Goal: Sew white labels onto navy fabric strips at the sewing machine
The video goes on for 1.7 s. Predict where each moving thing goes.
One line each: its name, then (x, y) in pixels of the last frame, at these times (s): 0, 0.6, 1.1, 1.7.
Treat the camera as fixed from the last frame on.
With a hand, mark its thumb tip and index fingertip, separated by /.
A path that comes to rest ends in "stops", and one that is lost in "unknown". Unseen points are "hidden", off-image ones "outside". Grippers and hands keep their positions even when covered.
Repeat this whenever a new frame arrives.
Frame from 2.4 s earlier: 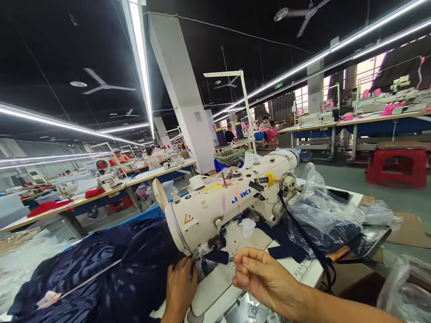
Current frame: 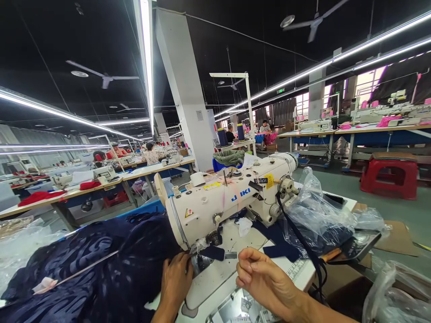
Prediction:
right hand: (251, 269)/(244, 259) (253, 278)/(244, 263) (253, 275)/(250, 268) (250, 270)/(246, 262)

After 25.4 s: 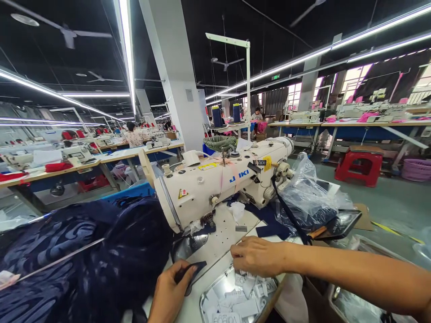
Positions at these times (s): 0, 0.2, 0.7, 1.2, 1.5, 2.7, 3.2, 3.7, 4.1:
small navy fabric strip: (193, 273) (191, 274) (187, 271) (180, 287) (181, 284) (188, 275) (198, 256) (196, 263) (197, 266)
white printed label: hidden hidden (195, 285) (187, 275) (186, 271) (188, 273) hidden hidden hidden
left hand: (198, 267)/(193, 279) (198, 268)/(195, 277) (192, 265)/(187, 287) (186, 268)/(188, 281) (187, 272)/(188, 276) unknown
right hand: (243, 267)/(241, 270) (240, 258)/(243, 263) (201, 265)/(208, 264) (188, 258)/(194, 260) (189, 251)/(192, 255) (194, 273)/(194, 267) (222, 255)/(221, 252) (221, 199)/(210, 196) (215, 232)/(215, 240)

